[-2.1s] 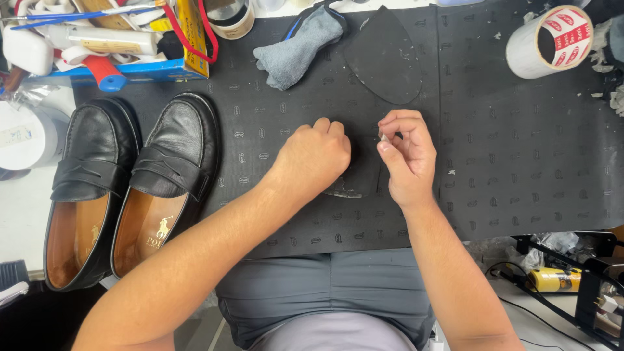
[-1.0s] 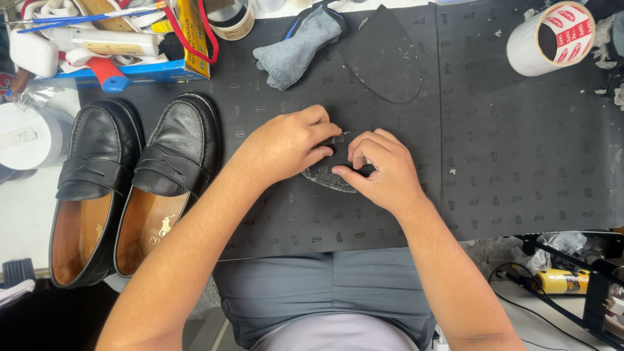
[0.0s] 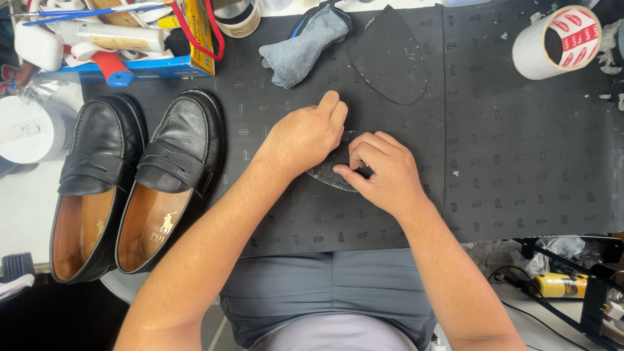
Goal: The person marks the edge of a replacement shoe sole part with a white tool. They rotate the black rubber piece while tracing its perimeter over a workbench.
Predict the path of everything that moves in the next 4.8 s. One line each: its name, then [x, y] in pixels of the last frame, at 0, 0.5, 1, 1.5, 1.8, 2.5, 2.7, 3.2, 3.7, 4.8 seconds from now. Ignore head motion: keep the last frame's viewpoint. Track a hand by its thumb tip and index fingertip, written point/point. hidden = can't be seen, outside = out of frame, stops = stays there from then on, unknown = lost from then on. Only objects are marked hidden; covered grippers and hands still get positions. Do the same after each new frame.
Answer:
black rubber half sole with white residue: [343, 158] [339, 160] [341, 159] [339, 157] [351, 161] [322, 130] [319, 125] [307, 119] [312, 121] [314, 121]
small white hand tool: hidden hidden hidden hidden hidden [387, 152] [381, 150] [365, 147] stops
left hand: [338, 130]/[329, 121] [332, 142]/[335, 139] [331, 133]/[330, 127] [332, 130]/[330, 122] [353, 171]/[340, 134] [329, 149]/[329, 133] [352, 181]/[336, 142] [333, 141]/[336, 131] [335, 145]/[336, 137] [336, 147]/[336, 139]
right hand: [336, 171]/[358, 168] [336, 172]/[357, 168] [335, 171]/[342, 157] [340, 170]/[349, 159] [369, 142]/[369, 130] [367, 138]/[364, 141] [361, 141]/[357, 145] [356, 149]/[361, 141] [352, 144]/[353, 136] [353, 148]/[353, 135]

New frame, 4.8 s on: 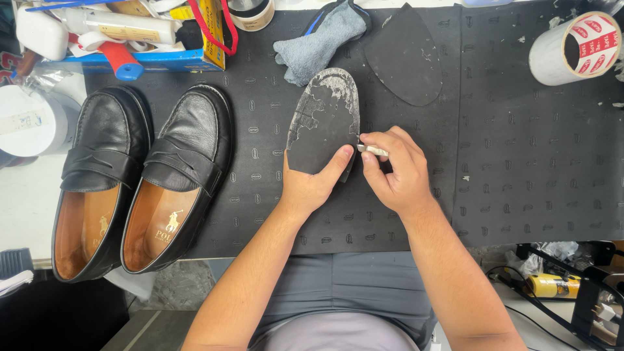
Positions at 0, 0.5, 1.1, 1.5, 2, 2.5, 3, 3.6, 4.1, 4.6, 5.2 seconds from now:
small white hand tool: [373, 150] [373, 150] [378, 150] [375, 150] [378, 149] [379, 150] [378, 150] [378, 150] [378, 150] [378, 150] [396, 144]
right hand: [364, 150]/[365, 138] [364, 149]/[362, 138] [368, 146]/[366, 137] [366, 151]/[364, 140] [369, 146]/[367, 140] [370, 152]/[369, 139] [368, 148]/[365, 141] [368, 148]/[364, 142] [369, 150]/[367, 139] [368, 147]/[365, 141] [376, 150]/[381, 133]

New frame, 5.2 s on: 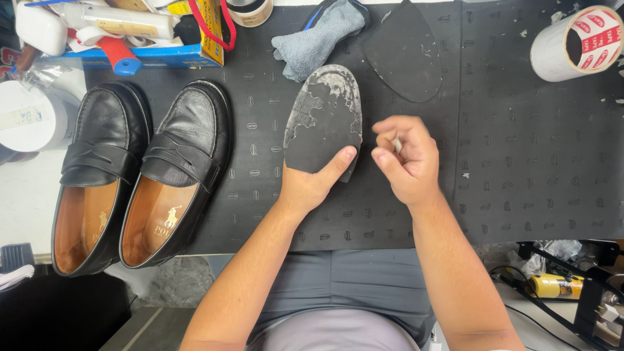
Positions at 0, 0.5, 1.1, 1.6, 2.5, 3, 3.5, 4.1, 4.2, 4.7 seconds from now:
black rubber half sole with white residue: [324, 120] [340, 123] [337, 125] [332, 128] [326, 133] [338, 119] [321, 115] stops
small white hand tool: [396, 143] [392, 155] [378, 168] hidden hidden [387, 150] [379, 151] [370, 152] [370, 151] [367, 147]
left hand: [350, 149]/[347, 137] [346, 161]/[340, 147] [358, 157]/[357, 144] [349, 161]/[346, 162] [354, 171]/[349, 164] [338, 168]/[293, 125] [331, 139]/[337, 132] [338, 139]/[340, 137] stops
right hand: [376, 149]/[380, 132] [360, 147]/[364, 144] [363, 151]/[363, 142] [354, 161]/[354, 144] [357, 172]/[352, 162] [375, 155]/[372, 144] [360, 147]/[377, 137] [350, 147]/[352, 139] [349, 145]/[352, 137] [352, 143]/[350, 129]

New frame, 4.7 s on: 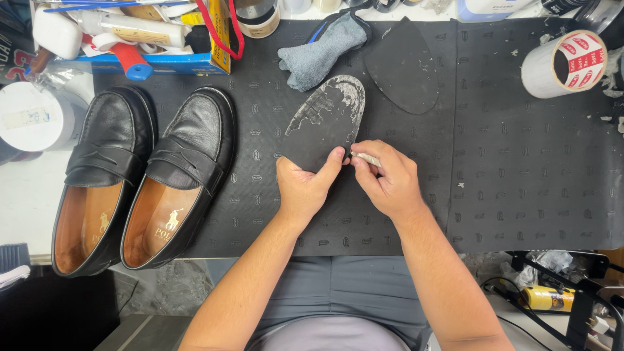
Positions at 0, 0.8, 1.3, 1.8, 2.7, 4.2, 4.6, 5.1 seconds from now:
small white hand tool: [368, 158] [370, 159] [372, 159] [372, 157] [371, 160] [372, 160] [372, 160] [382, 155]
right hand: [352, 154]/[351, 140] [354, 154]/[353, 140] [355, 153]/[352, 142] [357, 152]/[355, 141] [354, 151]/[353, 140] [355, 153]/[354, 142] [359, 156]/[356, 147] [373, 160]/[381, 137]

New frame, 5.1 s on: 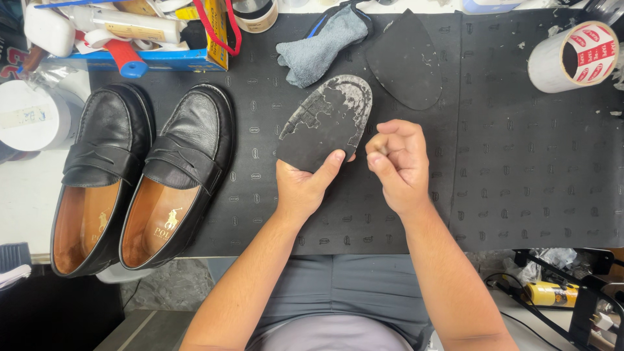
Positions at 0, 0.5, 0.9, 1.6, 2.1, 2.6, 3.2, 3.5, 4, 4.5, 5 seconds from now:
black rubber half sole with white residue: [325, 124] [337, 136] [329, 131] [323, 136] [324, 132] [333, 132] [332, 148] [328, 132] [319, 130] [321, 126] [323, 126]
small white hand tool: [382, 151] [390, 160] [379, 164] hidden hidden [385, 166] [387, 150] [379, 155] [358, 135] [354, 129] [355, 127]
left hand: [341, 153]/[342, 145] [333, 175]/[311, 161] [349, 151]/[348, 144] [347, 166]/[349, 169] [357, 166]/[354, 162] [344, 158]/[348, 145] [330, 147]/[329, 126] [319, 134]/[315, 112] [321, 121]/[325, 116] [324, 120]/[327, 106] [328, 120]/[328, 106]
right hand: [373, 157]/[381, 133] [365, 156]/[364, 147] [357, 159]/[353, 145] [361, 168]/[357, 161] [363, 170]/[356, 171] [364, 160]/[358, 151] [369, 152]/[384, 129] [368, 159]/[391, 142] [346, 131]/[349, 123] [345, 125]/[347, 121] [347, 124]/[346, 114]

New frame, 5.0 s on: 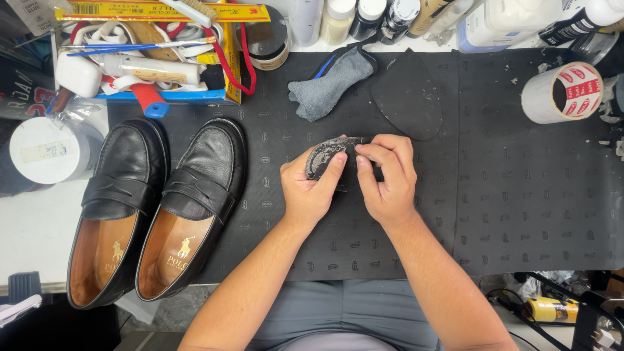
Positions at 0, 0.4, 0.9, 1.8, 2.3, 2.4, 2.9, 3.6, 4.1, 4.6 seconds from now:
black rubber half sole with white residue: [338, 159] [338, 159] [338, 159] [339, 159] [341, 159] [341, 159] [357, 156] [372, 140] [385, 127] [357, 126]
small white hand tool: [369, 159] [368, 157] [373, 157] [370, 154] [375, 154] [377, 154] [408, 149] hidden hidden hidden
left hand: [343, 154]/[342, 141] [345, 155]/[344, 141] [344, 154]/[341, 140] [345, 157]/[343, 142] [346, 156]/[344, 143] [346, 156]/[344, 143] [343, 155]/[329, 136] [348, 140]/[354, 103] [354, 128]/[361, 85] [325, 130]/[318, 101]
right hand: [361, 156]/[360, 148] [360, 155]/[359, 148] [362, 155]/[363, 146] [361, 153]/[361, 145] [364, 151]/[362, 143] [367, 150]/[366, 143] [388, 152]/[411, 115] outside outside [298, 339]/[301, 313]

